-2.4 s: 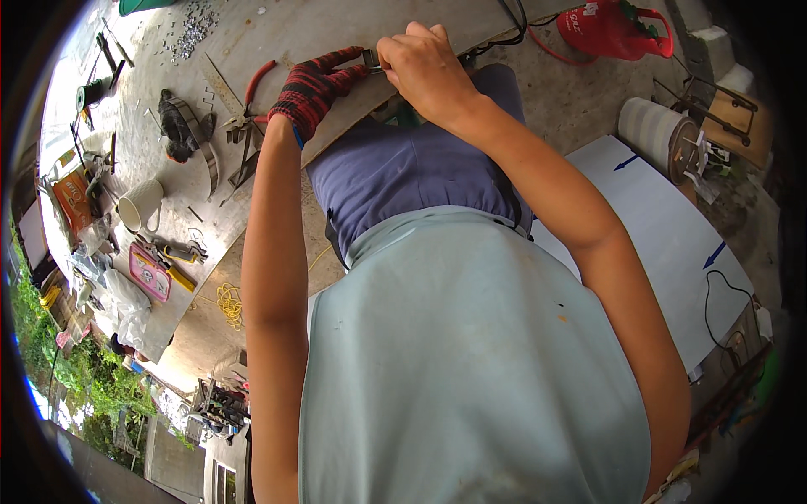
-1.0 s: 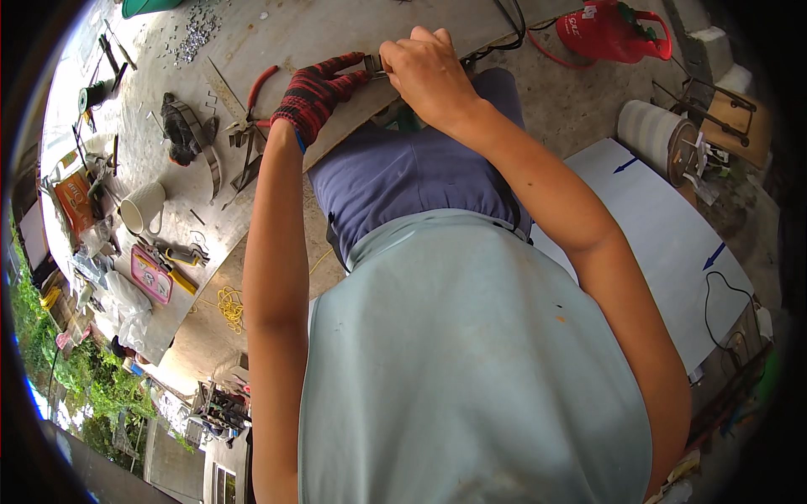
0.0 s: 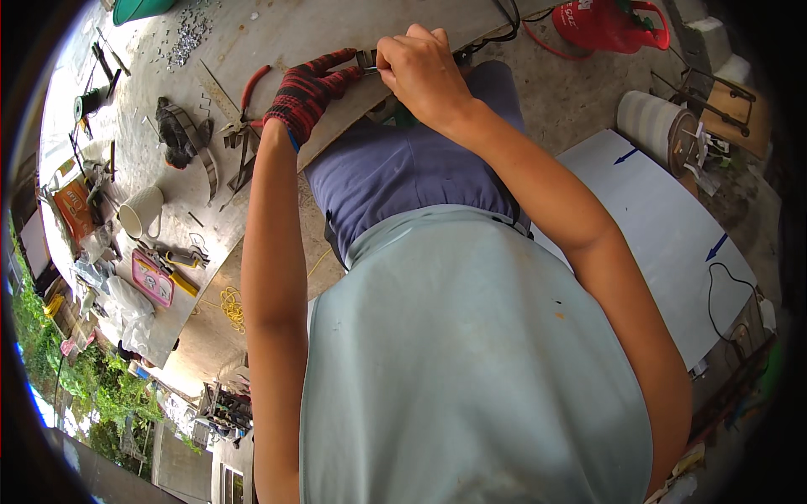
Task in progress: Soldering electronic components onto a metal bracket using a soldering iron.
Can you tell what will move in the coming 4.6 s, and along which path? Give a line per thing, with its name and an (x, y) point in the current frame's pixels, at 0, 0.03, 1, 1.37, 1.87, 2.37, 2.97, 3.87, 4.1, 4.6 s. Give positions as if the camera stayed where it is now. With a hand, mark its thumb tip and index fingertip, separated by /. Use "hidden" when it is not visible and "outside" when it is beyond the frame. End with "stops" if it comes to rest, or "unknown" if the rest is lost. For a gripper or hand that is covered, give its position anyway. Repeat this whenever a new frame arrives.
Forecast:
small slotted metal bracket: (368, 59) (368, 59) (366, 59) (365, 60) (363, 62) (364, 62) (377, 62) (376, 71) (378, 70) (385, 62)
steel nail: (372, 69) (372, 69) (373, 70) (373, 70) hidden hidden (380, 13) (378, 26) stops
right hand: (388, 65)/(387, 70) (387, 65)/(387, 70) (388, 66)/(388, 71) (387, 64)/(386, 67) (384, 61)/(382, 63) (386, 62)/(385, 65) (391, 10)/(400, 5) outside outside outside

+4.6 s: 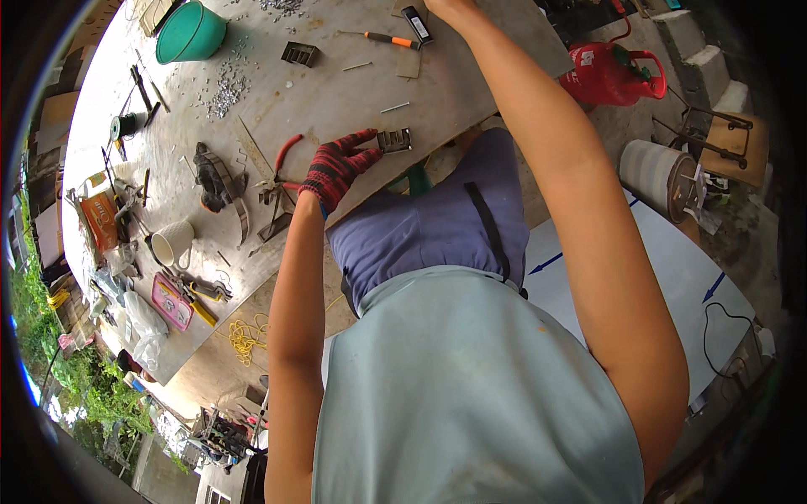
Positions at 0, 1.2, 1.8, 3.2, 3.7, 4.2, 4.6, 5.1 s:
right hand: outside (499, 179)/(486, 163) (493, 177)/(483, 166) (490, 184)/(472, 171) (491, 177)/(474, 159) (494, 175)/(468, 155) (492, 185)/(467, 155) (493, 178)/(467, 152)

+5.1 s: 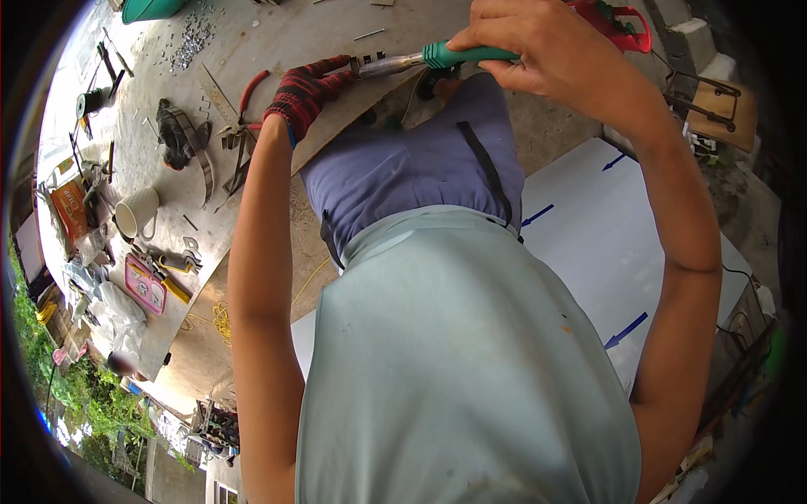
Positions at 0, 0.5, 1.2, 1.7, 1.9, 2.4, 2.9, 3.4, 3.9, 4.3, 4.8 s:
right hand: (498, 68)/(466, 44) (496, 67)/(469, 43) (491, 67)/(462, 40) (489, 63)/(463, 36) (487, 60)/(462, 34) (484, 58)/(459, 35) (477, 56)/(456, 32) (479, 57)/(457, 31) (478, 58)/(462, 39) (500, 77)/(475, 51) (496, 88)/(478, 63)

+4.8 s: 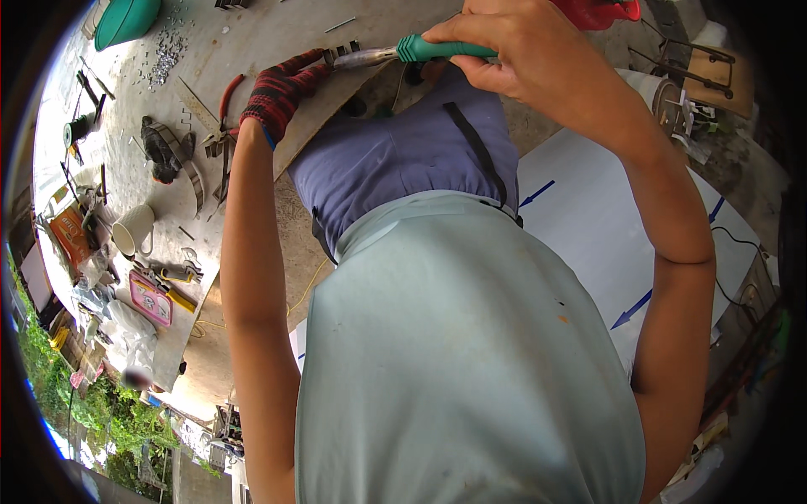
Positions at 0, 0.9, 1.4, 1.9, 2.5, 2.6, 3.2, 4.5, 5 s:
right hand: (470, 62)/(448, 39) (468, 47)/(443, 22) (472, 53)/(445, 30) (470, 57)/(443, 34) (470, 53)/(444, 30) (471, 51)/(447, 29) (465, 67)/(448, 46) (460, 55)/(444, 34) (455, 48)/(443, 27)

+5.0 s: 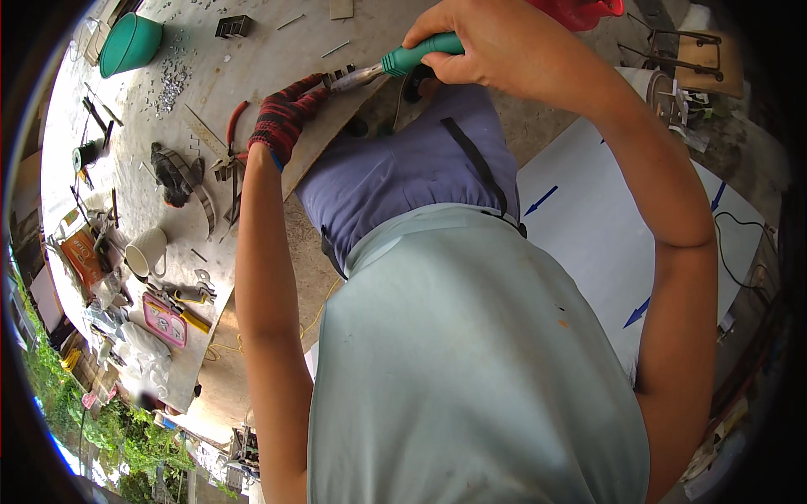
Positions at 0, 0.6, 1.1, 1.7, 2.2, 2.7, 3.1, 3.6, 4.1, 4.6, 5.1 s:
green-handled soldering iron: (395, 63) (406, 46) (470, 1) outside outside outside outside outside outside outside outside
left hand: (325, 91)/(322, 78) (324, 95)/(321, 80) (322, 102)/(318, 85) (318, 109)/(313, 87) (322, 121)/(307, 87) (325, 118)/(314, 86) (308, 112)/(301, 88) (291, 99)/(281, 80) stops
right hand: (442, 62)/(430, 44) (458, 46)/(443, 34) (532, 17)/outside (540, 9)/outside outside outside outside outside outside outside outside

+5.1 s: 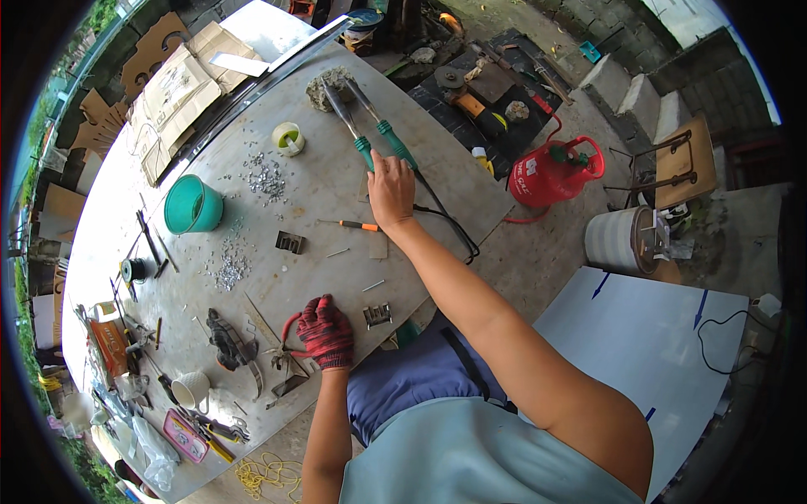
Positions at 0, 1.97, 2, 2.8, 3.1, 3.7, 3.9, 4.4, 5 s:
rusty hatchet-tip soldering iron: (549, 76) (519, 77) (522, 84) (446, 362) (429, 362) (418, 358) (417, 358) (416, 360) hidden
left hand: (332, 313)/(327, 298) (324, 317)/(325, 296) (327, 315)/(327, 291) (383, 329)/(361, 291) (388, 327)/(367, 300) (393, 325)/(366, 304) (393, 326)/(366, 304) (396, 325)/(364, 305) (376, 323)/(362, 303)
right hand: (371, 174)/(374, 150) (525, 86)/(524, 84) (529, 101)/(528, 99) (469, 378)/(469, 346) (453, 376)/(452, 344) (441, 371)/(437, 342) stops

